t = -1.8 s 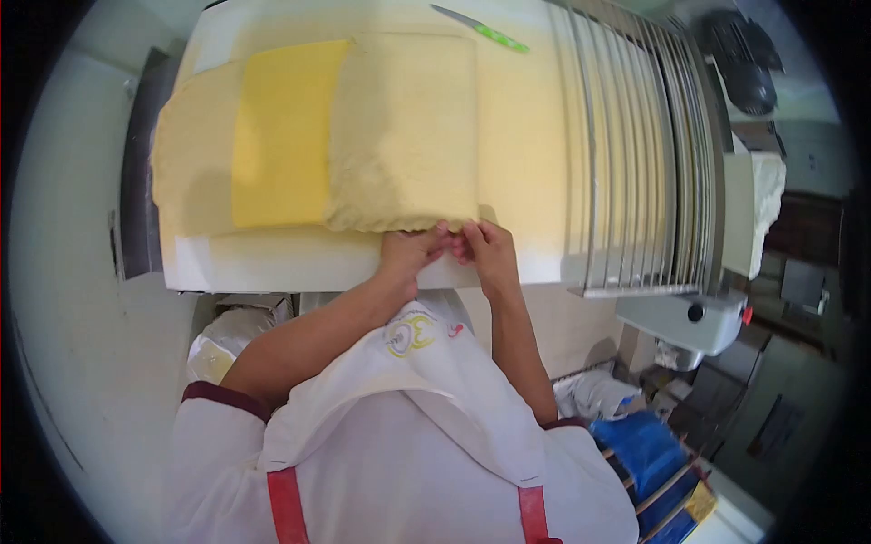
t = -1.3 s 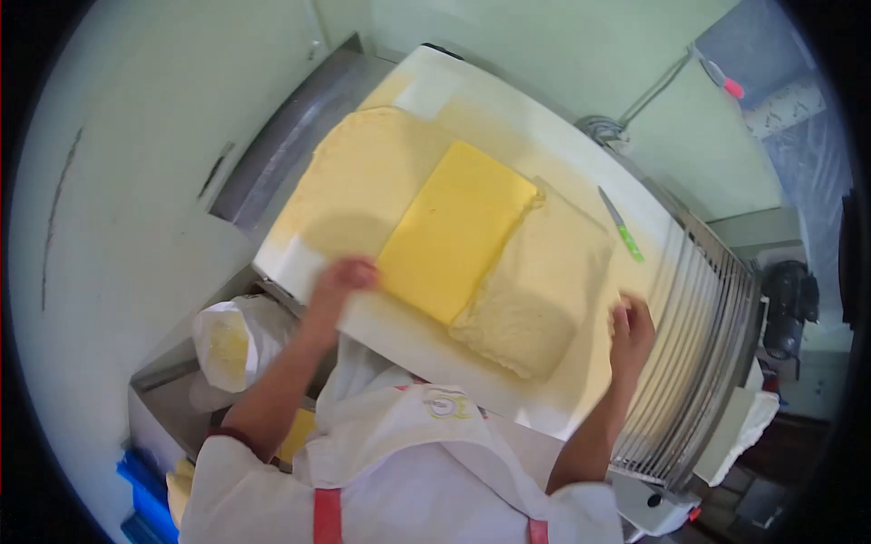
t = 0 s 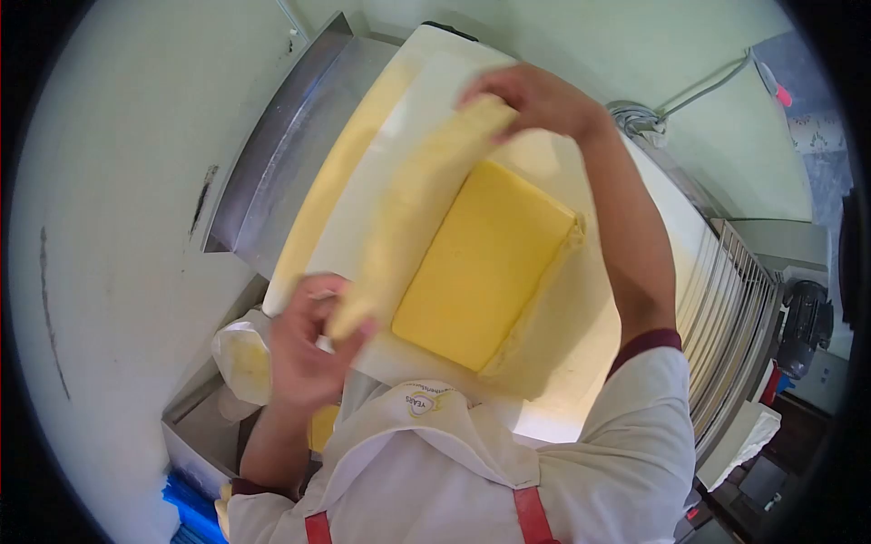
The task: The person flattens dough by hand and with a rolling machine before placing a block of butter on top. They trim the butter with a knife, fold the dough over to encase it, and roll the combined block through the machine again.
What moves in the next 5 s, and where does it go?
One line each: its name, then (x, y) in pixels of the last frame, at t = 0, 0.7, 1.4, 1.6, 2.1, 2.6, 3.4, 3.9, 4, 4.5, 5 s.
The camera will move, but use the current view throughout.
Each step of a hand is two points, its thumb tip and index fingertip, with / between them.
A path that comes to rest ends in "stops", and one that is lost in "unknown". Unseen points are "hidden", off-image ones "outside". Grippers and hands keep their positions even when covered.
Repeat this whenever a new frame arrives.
pale yellow dough slab: (429, 224) (542, 289) (549, 278) (534, 283) (541, 281) (549, 277) (555, 280) (558, 286) (558, 298) (561, 310) (562, 316)
left hand: (368, 320)/(351, 283) (547, 198)/(560, 179) (575, 205)/(568, 198) (567, 206)/(554, 200) (562, 192)/(547, 189) (546, 186)/(534, 183) (591, 210)/(583, 206) (585, 228)/(589, 219) (585, 243)/(597, 234) (570, 256)/(590, 269) (586, 258)/(596, 263)
right hand: (499, 143)/(468, 114) (558, 214)/(572, 193) (585, 205)/(591, 197) (576, 208)/(574, 208) (629, 194)/(625, 188) (598, 216)/(597, 216) (637, 201)/(637, 193) (506, 304)/(567, 277) (501, 304)/(561, 279) (523, 325)/(556, 302) (507, 332)/(542, 312)

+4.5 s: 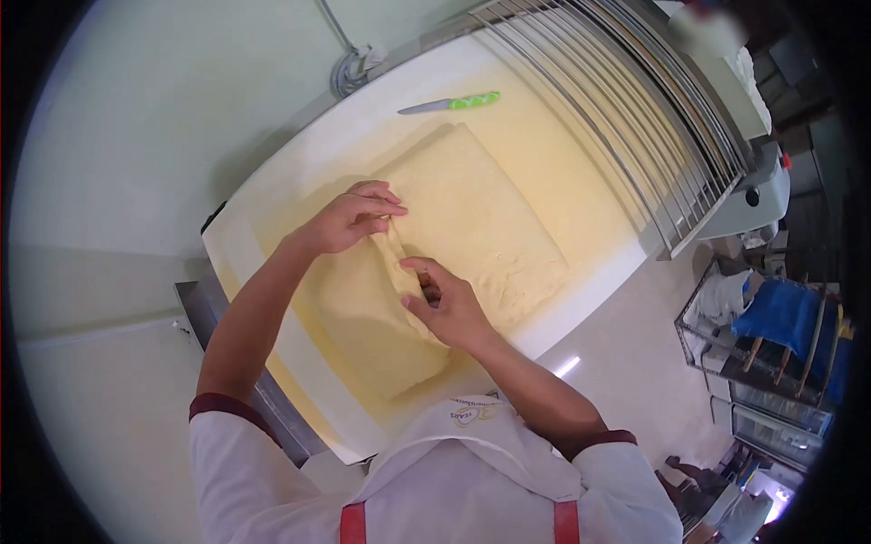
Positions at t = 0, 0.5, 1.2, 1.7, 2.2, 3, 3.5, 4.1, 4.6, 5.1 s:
pale yellow dough slab: (425, 256) (435, 255) (449, 271) (437, 283) (426, 295) (414, 300) (417, 295) (414, 309) (409, 324) (406, 322)
left hand: (380, 227)/(402, 211) (390, 211)/(401, 201) (416, 245)/(403, 204) (417, 283)/(397, 242) (413, 346)/(398, 314) (462, 352)/(475, 344) (457, 356)/(462, 345) (438, 369)/(443, 362) (415, 383)/(423, 376) (399, 388)/(409, 381)
right hand: (405, 305)/(405, 264) (406, 320)/(405, 282) (444, 357)/(433, 330) (441, 368)/(432, 341) (461, 367)/(453, 352) (478, 354)/(472, 343) (478, 338)/(479, 331) (455, 370)/(454, 353) (439, 380)/(440, 369) (429, 388)/(429, 381)

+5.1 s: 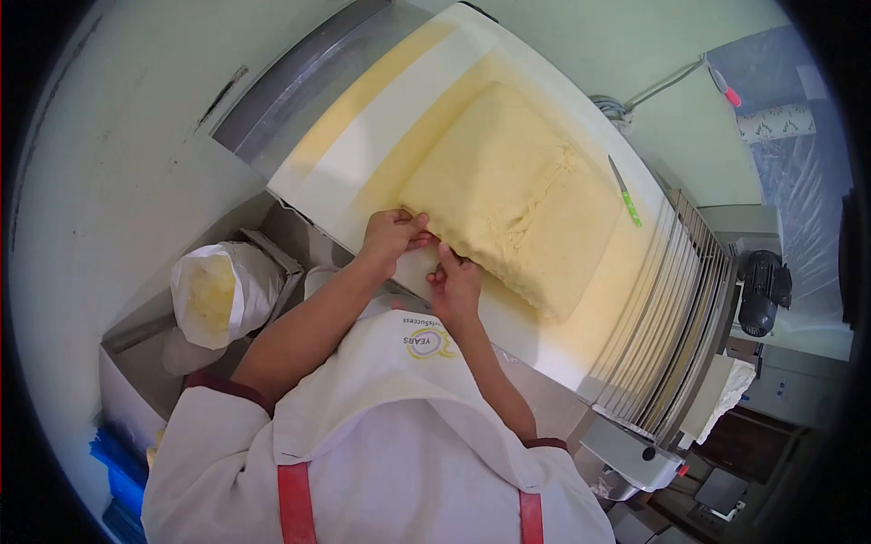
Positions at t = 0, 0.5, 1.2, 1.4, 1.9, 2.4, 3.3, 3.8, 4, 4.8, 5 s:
pale yellow dough slab: (512, 199) (527, 200) (546, 209) (545, 205) (532, 190) (536, 171) (508, 168) (498, 185) (559, 205) (564, 213) (555, 211)
green-handled knife: (625, 192) (625, 192) (625, 192) (625, 192) (625, 192) (625, 192) (625, 192) (625, 192) (625, 192) (624, 227) (615, 239)
left hand: (428, 213)/(426, 222) (409, 203)/(404, 218) (477, 268)/(481, 236) (489, 281)/(510, 235) (502, 252)/(514, 210) (522, 212)/(525, 181) (569, 183)/(574, 182) (576, 192)/(573, 166) (566, 203)/(573, 166) (619, 237)/(630, 211) (618, 237)/(629, 213)
right hand: (445, 241)/(445, 240) (474, 248)/(456, 252) (514, 254)/(529, 254) (525, 249)/(533, 250) (530, 218)/(539, 219) (541, 197)/(549, 198) (575, 167)/(579, 170) (585, 172)/(586, 171) (650, 206)/(660, 202) (631, 232)/(635, 224) (626, 240)/(630, 231)

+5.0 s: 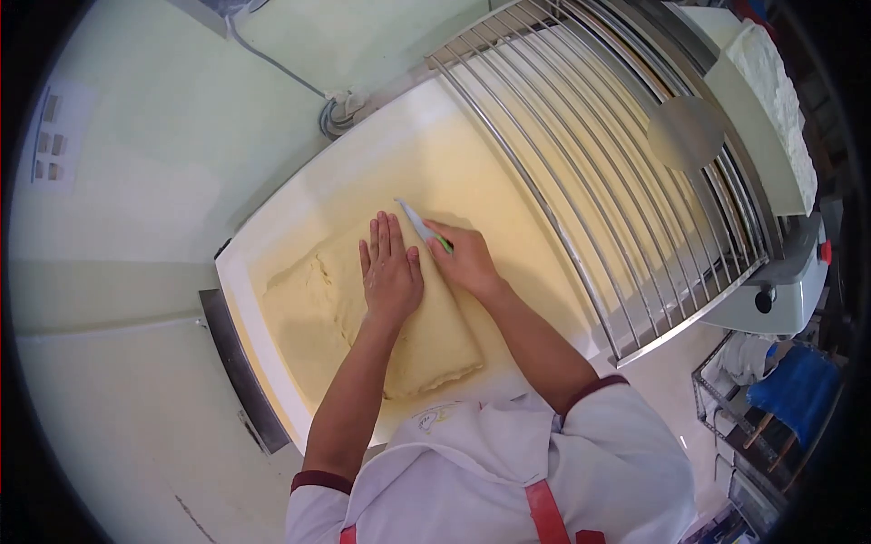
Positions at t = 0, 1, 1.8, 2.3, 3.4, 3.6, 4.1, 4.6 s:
green-handled knife: (429, 233) (508, 398) (276, 328) (296, 380) (659, 316) (661, 273) hidden hidden
left hand: (412, 248)/(389, 217) (428, 366)/(439, 356) (265, 321)/(263, 310) (287, 378)/(285, 366) (289, 363)/(281, 360) (289, 366)/(281, 360) (298, 374)/(297, 374) (328, 416)/(301, 400)
right hand: (425, 231)/(421, 211) (508, 406)/(510, 371) (364, 394)/(369, 372) (358, 413)/(356, 391) (663, 320)/(654, 325) (659, 272)/(659, 272) (828, 183)/(831, 158) (809, 110)/(803, 97)

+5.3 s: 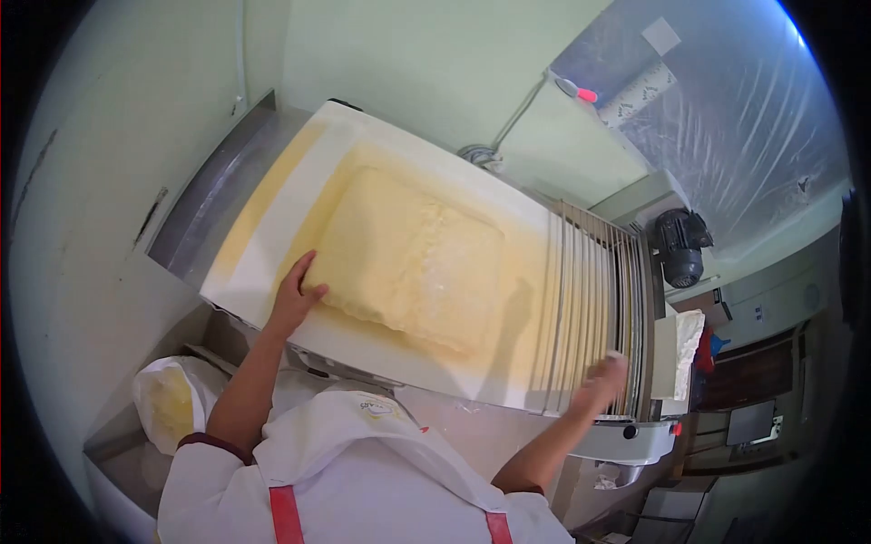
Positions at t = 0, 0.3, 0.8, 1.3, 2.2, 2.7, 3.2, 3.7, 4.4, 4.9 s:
pale yellow dough slab: (407, 258) (407, 258) (407, 258) (406, 270) (466, 267) (469, 282) (473, 280) (477, 268) (472, 276) (473, 280)
left hand: (322, 285)/(310, 253) (349, 278)/(348, 244) (399, 192)/(394, 164) (379, 174)/(358, 177) (514, 191)/(514, 187) (441, 194)/(434, 194) (456, 198)/(444, 187) stops
right hand: (606, 359)/(599, 363) (441, 330)/(443, 320) (638, 443)/(634, 431) (491, 241)/(502, 244) (516, 291)/(491, 276) (541, 243)/(543, 237) (536, 236)/(541, 233) (476, 198)/(499, 179) (471, 197)/(494, 180) unknown

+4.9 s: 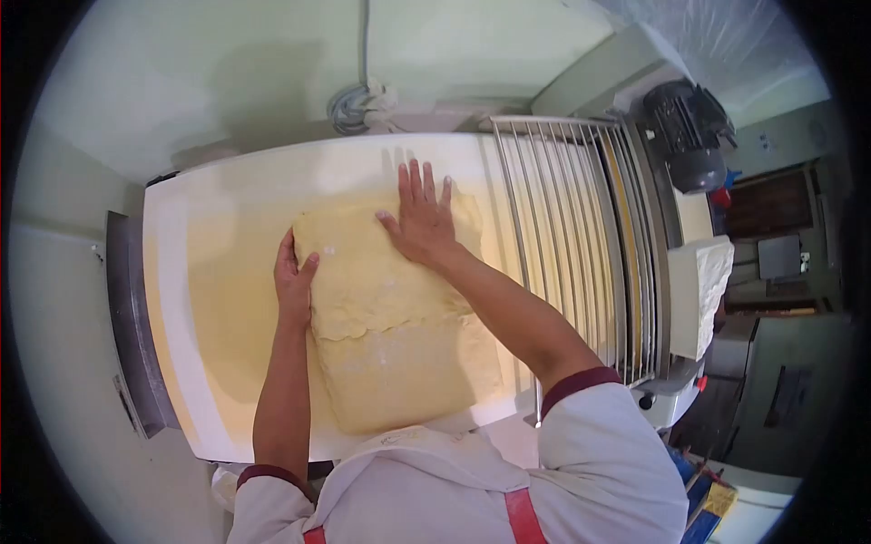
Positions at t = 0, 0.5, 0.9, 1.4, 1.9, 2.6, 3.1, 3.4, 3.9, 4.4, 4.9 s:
pale yellow dough slab: (399, 313) (405, 322) (404, 327) (396, 333) (391, 333) (399, 328) (408, 322) (411, 317) (405, 327) (393, 332) (410, 337)
left hand: (319, 253)/(299, 225) (298, 307)/(283, 289) (365, 404)/(356, 391) (362, 409)/(347, 383) (360, 411)/(341, 385) (392, 310)/(381, 263) (439, 305)/(434, 262) (470, 294)/(470, 256) (479, 337)/(470, 296) (381, 320)/(364, 280) (385, 349)/(353, 314)

